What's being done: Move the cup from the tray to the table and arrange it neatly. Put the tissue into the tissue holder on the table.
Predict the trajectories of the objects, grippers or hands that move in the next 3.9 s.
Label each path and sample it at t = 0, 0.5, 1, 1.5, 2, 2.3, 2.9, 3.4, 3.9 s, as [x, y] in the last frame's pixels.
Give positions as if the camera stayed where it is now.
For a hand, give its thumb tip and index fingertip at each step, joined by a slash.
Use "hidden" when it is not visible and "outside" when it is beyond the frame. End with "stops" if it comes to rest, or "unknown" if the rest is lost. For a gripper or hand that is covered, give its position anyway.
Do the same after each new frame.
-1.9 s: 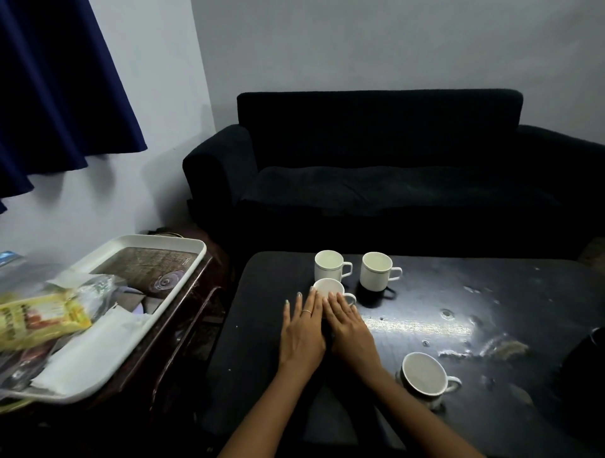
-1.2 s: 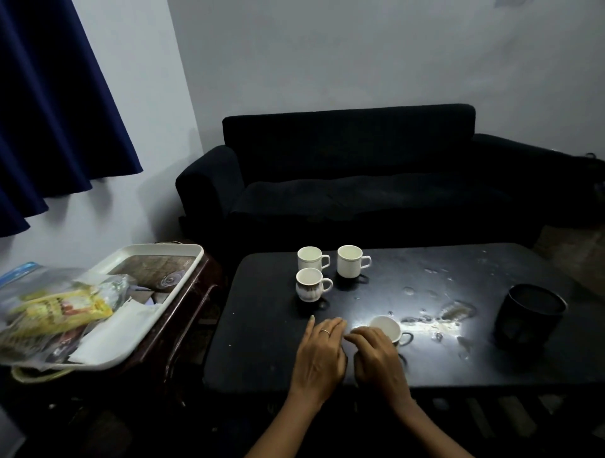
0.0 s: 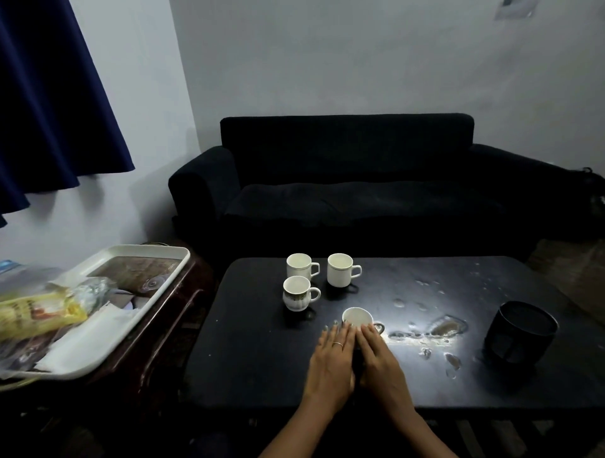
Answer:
patterned white teacup: [357, 322] [348, 298] [345, 291] stops
left hand: [353, 400]/[355, 355] [346, 348]/[346, 321] [335, 309]/[337, 283] [334, 327]/[335, 300] [248, 366]/[247, 328] [158, 355]/[152, 319] [89, 348]/[84, 347] [89, 348]/[86, 357] [89, 347]/[88, 353]
right hand: [362, 384]/[362, 341] [348, 346]/[348, 313] [344, 333]/[345, 304] [339, 326]/[338, 305] [255, 344]/[253, 321] [159, 347]/[162, 320] [107, 319]/[108, 300] [103, 331]/[123, 303] [109, 330]/[120, 310]

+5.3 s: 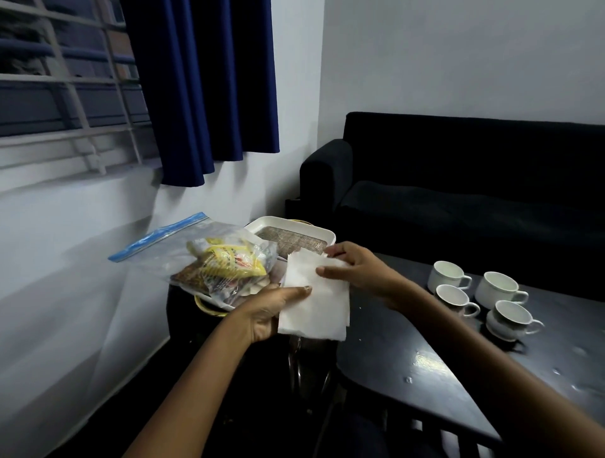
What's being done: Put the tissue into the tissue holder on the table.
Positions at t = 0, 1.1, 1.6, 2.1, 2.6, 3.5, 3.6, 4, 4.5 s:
white paper tissues: [316, 296] [328, 290] [320, 284] [320, 287] [346, 297] [515, 349] [564, 363] outside outside
left hand: [313, 293]/[316, 292] [326, 287]/[327, 290] [319, 278]/[324, 279] [300, 271]/[308, 278] [320, 288]/[331, 294] [486, 334]/[488, 333] [533, 348]/[531, 345] outside outside
right hand: [317, 274]/[321, 257] [339, 250]/[343, 246] [341, 259]/[329, 263] [342, 290]/[336, 292] [367, 295]/[359, 297] [535, 357]/[541, 359] [587, 374]/[600, 377] outside outside

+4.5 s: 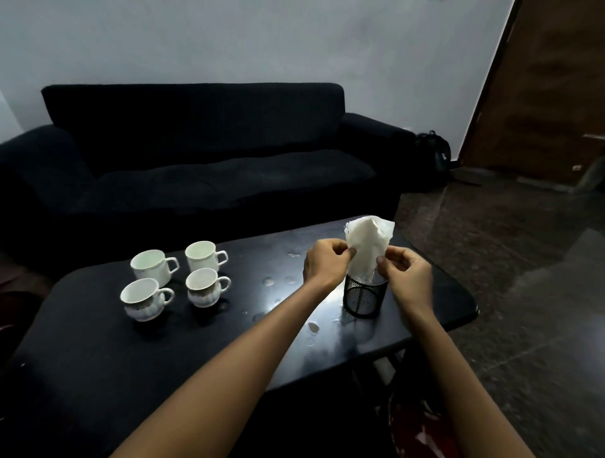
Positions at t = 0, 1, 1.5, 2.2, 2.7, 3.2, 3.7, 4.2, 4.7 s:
white paper tissues: [367, 246] [373, 266] [375, 267] [357, 267] [285, 257] [260, 240] [254, 238] [243, 243] [243, 243]
black mesh tissue holder: [365, 294] [365, 294] [365, 294] [353, 289] [281, 278] [257, 258] [254, 256] [247, 262] [247, 262]
left hand: [356, 246]/[353, 255] [354, 266]/[352, 253] [358, 268]/[361, 248] [346, 306]/[337, 273] [285, 289]/[266, 266] [260, 273]/[235, 248] [251, 267]/[230, 245] [202, 297]/[198, 268] outside
right hand: [376, 258]/[379, 250] [398, 279]/[396, 266] [393, 285]/[395, 253] [361, 313]/[368, 272] [289, 303]/[292, 259] [261, 291]/[266, 245] [260, 284]/[267, 251] [217, 301]/[214, 271] outside

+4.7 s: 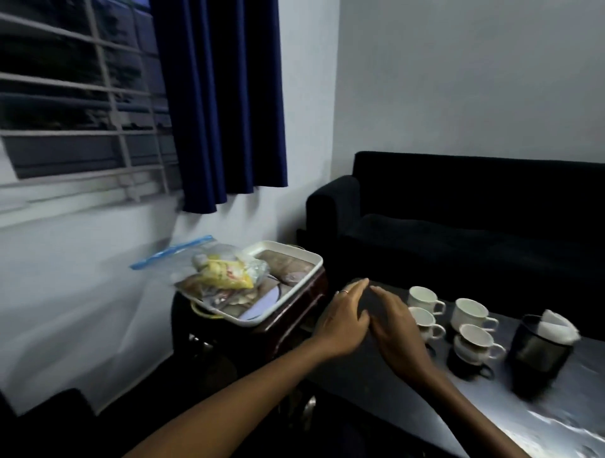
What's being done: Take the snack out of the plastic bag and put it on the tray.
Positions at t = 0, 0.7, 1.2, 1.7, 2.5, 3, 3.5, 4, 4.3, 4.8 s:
clear zip bag with blue seal: [210, 269] [210, 269] [221, 267] [236, 278] [260, 301] [257, 307] [258, 309] [256, 307] stops
yellow snack packet: [227, 273] [227, 273] [231, 273] [241, 278] [251, 293] [247, 290] [250, 292] stops
black and orange snack packet: [196, 285] hidden hidden [199, 281] [211, 289] [196, 273] [196, 279] stops
left hand: [363, 309]/[363, 276] [206, 264]/[198, 239] [203, 272]/[200, 249] [174, 252]/[162, 240] [233, 270]/[236, 268] [219, 230]/[221, 231] [222, 236]/[218, 237] [214, 232]/[214, 233] [234, 240]/[225, 246] [236, 249]/[228, 254]
right hand: [370, 317]/[371, 287] [223, 277]/[220, 254] [224, 290]/[220, 277] [254, 302]/[239, 298] [245, 233]/[243, 236] [224, 235]/[221, 240] [230, 239]/[232, 241] [222, 247]/[232, 245] [230, 253]/[228, 252] [235, 256]/[230, 251]

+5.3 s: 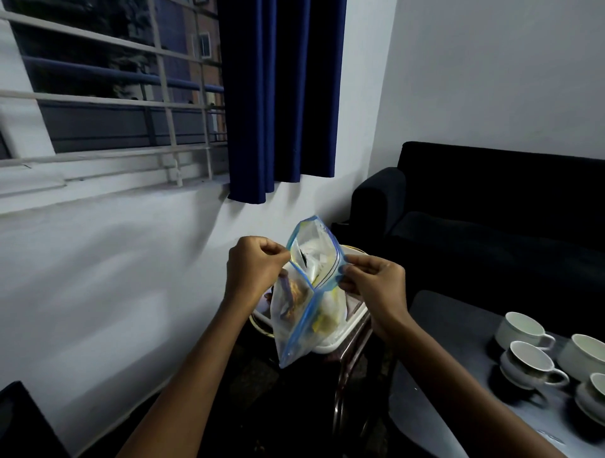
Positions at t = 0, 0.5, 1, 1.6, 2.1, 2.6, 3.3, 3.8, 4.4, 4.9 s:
clear zip bag with blue seal: [309, 295] [295, 299] [300, 295] [312, 284] [307, 286] [304, 284] [303, 289] [301, 282] stops
yellow snack packet: [326, 312] [317, 320] [318, 327] [321, 307] [309, 287] [297, 266] [283, 267] [300, 192] [326, 248] [326, 257]
black and orange snack packet: [294, 302] [287, 299] [292, 300] [298, 301] [292, 311] [292, 312] [298, 309] [287, 313] [290, 313] [294, 314]
left hand: [284, 254]/[287, 259] [296, 251]/[298, 254] [313, 271]/[307, 274] [258, 267]/[258, 268] [283, 271]/[281, 273] [280, 272]/[276, 276] [273, 265]/[266, 269] [266, 269]/[261, 270] [267, 270]/[262, 269] [273, 273]/[267, 275]
right hand: [342, 266]/[340, 259] [300, 288]/[302, 288] [320, 284]/[310, 279] [370, 278]/[364, 276] [328, 253]/[319, 241] [305, 285]/[311, 280] [329, 246]/[319, 235] [374, 185]/[369, 173] [374, 260]/[368, 251] [367, 250]/[372, 244]

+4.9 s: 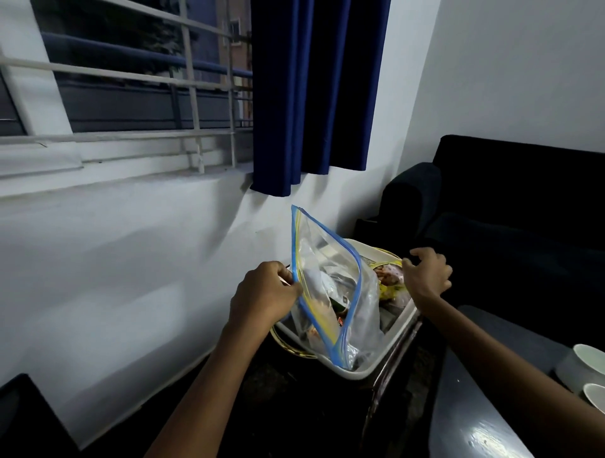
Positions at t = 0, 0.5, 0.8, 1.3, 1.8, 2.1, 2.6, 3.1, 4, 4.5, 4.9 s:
clear zip bag with blue seal: [334, 293] [328, 311] [330, 303] [327, 300] [324, 289] [322, 290] [322, 289] [324, 304] [325, 265] [316, 245] [296, 263]
green snack packet: [338, 305] [331, 295] [326, 289] [319, 280] [411, 206] [419, 268] [374, 294] [376, 320] stops
black and orange snack packet: [323, 332] [316, 322] [323, 328] [323, 332] [314, 318] [314, 318] [313, 319] [314, 321] [316, 260] [325, 232] [349, 196]
left hand: [300, 281]/[293, 283] [287, 265]/[281, 271] [286, 264]/[279, 268] [286, 261]/[278, 267] [278, 258]/[273, 262] [277, 257]/[272, 261] [279, 258]/[273, 261] [282, 257]/[278, 263] [266, 243]/[284, 238] [302, 263]/[275, 236] [270, 245]/[259, 251]
right hand: [407, 258]/[414, 251] [313, 256]/[297, 256] [313, 282]/[325, 279] [336, 263]/[333, 264] [450, 198]/[438, 195] [439, 240]/[428, 238] [381, 255]/[379, 263] [305, 252]/[292, 251] [331, 258]/[329, 255] [329, 229]/[343, 212] [365, 196]/[373, 180]

